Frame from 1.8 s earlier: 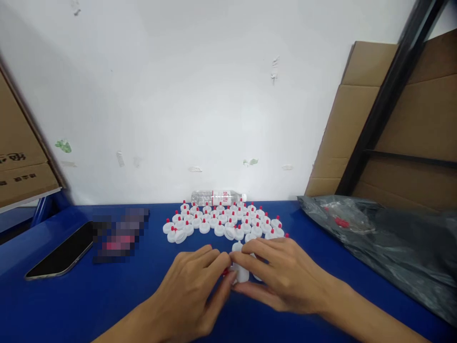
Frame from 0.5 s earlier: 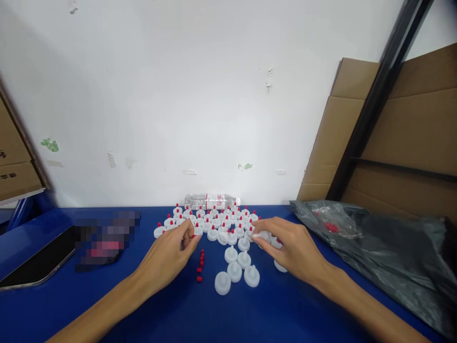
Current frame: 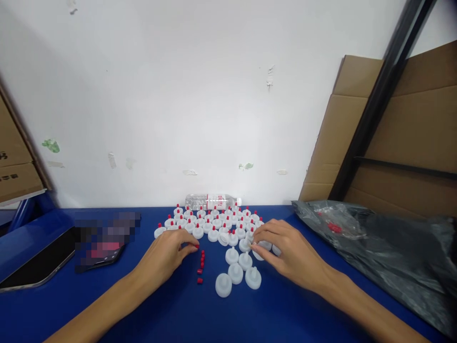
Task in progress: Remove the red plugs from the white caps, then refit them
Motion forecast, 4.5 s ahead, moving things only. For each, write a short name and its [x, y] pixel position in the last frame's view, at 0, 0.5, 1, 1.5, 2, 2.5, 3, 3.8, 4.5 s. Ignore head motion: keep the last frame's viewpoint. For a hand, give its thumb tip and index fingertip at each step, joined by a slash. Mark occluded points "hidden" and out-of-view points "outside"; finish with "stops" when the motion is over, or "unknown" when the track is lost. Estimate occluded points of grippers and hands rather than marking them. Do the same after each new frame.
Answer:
white plastic cap: [284, 267] [284, 267] [284, 267] [271, 253] [248, 247] [242, 293] [275, 246] [275, 242] [271, 263]
small red plug: hidden hidden hidden [274, 248] [247, 242] hidden hidden hidden [198, 247]
left hand: [197, 246]/[199, 251] [198, 246]/[205, 252] [200, 240]/[205, 246] [196, 233]/[199, 229] [213, 268]/[220, 262] [231, 290]/[229, 306] [199, 233]/[192, 247] [194, 242]/[198, 248] [193, 250]/[201, 248]
right hand: [255, 246]/[255, 247] [255, 250]/[259, 256] [272, 249]/[280, 251] [269, 259]/[270, 250] [251, 256]/[244, 241] [238, 302]/[235, 288] [264, 242]/[257, 235] [267, 234]/[265, 231] [267, 250]/[276, 258]

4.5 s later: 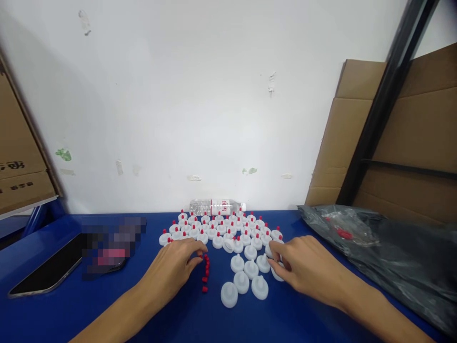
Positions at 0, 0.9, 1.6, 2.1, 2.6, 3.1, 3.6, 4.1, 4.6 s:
white plastic cap: [278, 272] [277, 283] stops
white plastic cap: hidden [285, 256] [248, 291] [249, 306] [270, 261] [282, 233] [284, 267] stops
small red plug: hidden [286, 248] [236, 281] hidden hidden hidden [196, 266] hidden hidden
left hand: [197, 257]/[206, 255] [203, 248]/[206, 248] [232, 292]/[234, 283] [239, 305]/[234, 322] [229, 267]/[216, 300] [202, 254]/[187, 275] [196, 266]/[191, 274] [198, 262]/[192, 273] [213, 263]/[206, 279]
right hand: [273, 258]/[283, 266] [286, 257]/[292, 256] [248, 301]/[241, 281] [245, 322]/[240, 299] [255, 291]/[244, 274] [280, 234]/[279, 233] [281, 258]/[287, 263] [273, 254]/[271, 256] [265, 261]/[267, 254]

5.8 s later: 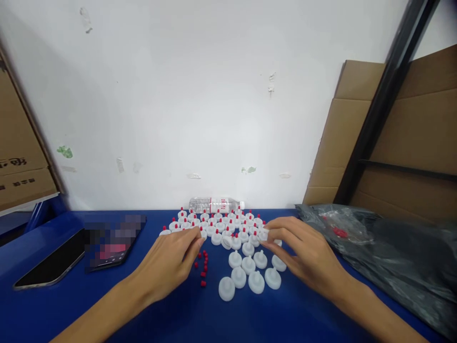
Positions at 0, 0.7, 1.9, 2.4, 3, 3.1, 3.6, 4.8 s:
white plastic cap: [270, 236] [265, 241] [265, 243] [265, 245] stops
white plastic cap: [275, 242] [275, 242] [275, 242] [275, 242] [275, 242] [275, 242] [275, 242] [241, 295]
small red plug: [276, 235] [276, 235] [276, 235] [276, 235] [276, 235] [276, 235] hidden [226, 285]
left hand: [202, 239]/[195, 253] [197, 248]/[198, 253] [189, 257]/[202, 252] [190, 256]/[202, 252] [194, 233]/[199, 226] [190, 229]/[198, 224] [196, 232]/[199, 236] [224, 293]/[226, 299]
right hand: [268, 243]/[266, 241] [268, 240]/[259, 239] [268, 240]/[260, 242] [267, 241]/[272, 256] [281, 223]/[274, 209] [284, 222]/[277, 207] [279, 231]/[279, 230] [238, 307]/[229, 287]

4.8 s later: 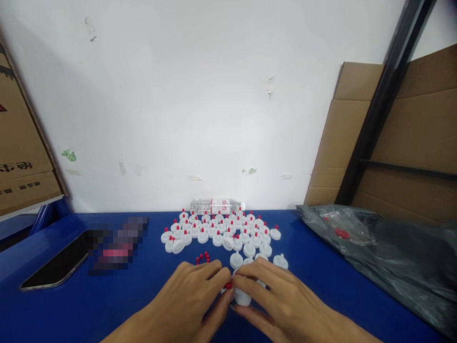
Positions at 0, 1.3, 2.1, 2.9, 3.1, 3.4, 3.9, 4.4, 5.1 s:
white plastic cap: [243, 294] [276, 225] [277, 239] [277, 245] stops
white plastic cap: [275, 233] hidden hidden [274, 232] [277, 226] [254, 252] [242, 302] [282, 223] [274, 232]
small red plug: [228, 285] hidden hidden hidden hidden hidden [186, 258] stops
small red plug: [277, 227] hidden hidden [276, 223] [277, 212] [247, 246] hidden hidden [188, 267]
left hand: [226, 293]/[228, 299] [203, 239]/[197, 253] [190, 244]/[195, 253] [184, 257]/[199, 251] [183, 247]/[197, 246] [210, 255]/[212, 261] [226, 293]/[230, 306] [202, 243]/[191, 261] [186, 245]/[189, 252]
right hand: [240, 307]/[231, 287] [276, 229]/[268, 221] [279, 233]/[276, 237] [273, 230]/[269, 235] [274, 226]/[270, 224] [257, 263]/[248, 259] [235, 317]/[247, 318] [276, 227]/[273, 222] [275, 225]/[275, 233]

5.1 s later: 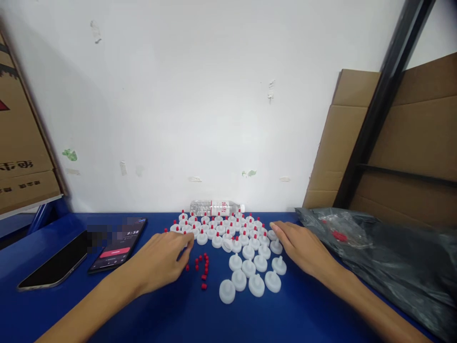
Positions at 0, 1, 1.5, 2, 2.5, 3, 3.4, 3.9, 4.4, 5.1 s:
white plastic cap: hidden [187, 238] [237, 279] [243, 287] [277, 234] [283, 247] [287, 259] stops
white plastic cap: [168, 248] [168, 248] [168, 248] [168, 248] hidden hidden hidden [166, 248] [239, 273] [247, 290]
small red plug: [188, 268] hidden hidden [171, 264] stops
small red plug: hidden hidden [227, 265] [216, 265] [206, 266] [198, 266] [200, 271] stops
left hand: [186, 246]/[188, 253] [198, 237]/[196, 236] [231, 288]/[230, 287] [229, 289]/[224, 300] [201, 257]/[199, 266] [197, 266]/[200, 271] [183, 232]/[183, 239] [166, 236]/[161, 244] [218, 275]/[233, 273] [236, 289]/[235, 289]
right hand: [274, 227]/[274, 235] [272, 235]/[265, 239] [233, 309]/[230, 271] [243, 297]/[231, 286] [274, 234]/[266, 229] [283, 241]/[285, 245] [290, 249]/[288, 255] [284, 227]/[285, 235] [251, 277]/[245, 240] [239, 311]/[238, 288]

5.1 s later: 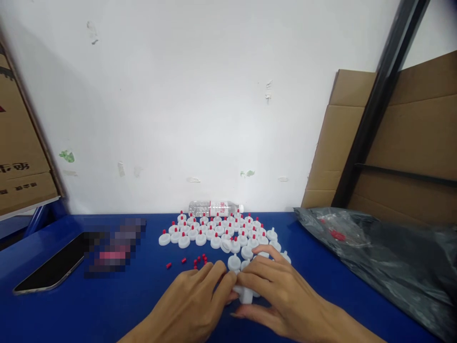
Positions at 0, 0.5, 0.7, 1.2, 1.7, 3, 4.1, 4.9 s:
white plastic cap: [245, 292] [265, 246] [276, 229] [275, 246] [272, 251] [269, 254] stops
white plastic cap: [164, 239] [164, 239] hidden hidden hidden [164, 239] [271, 252] [282, 243]
left hand: [233, 290]/[233, 290] [211, 261]/[209, 280] [199, 241]/[202, 248] [196, 241]/[198, 240] [190, 242]/[197, 244] [163, 232]/[162, 238] [211, 265]/[203, 287] [194, 264]/[181, 280]
right hand: [237, 312]/[235, 289] [262, 252]/[255, 243] [273, 231]/[270, 226] [270, 239]/[271, 244] [268, 243]/[270, 250] [267, 233]/[280, 252] [268, 253]/[254, 242] [284, 234]/[285, 237]

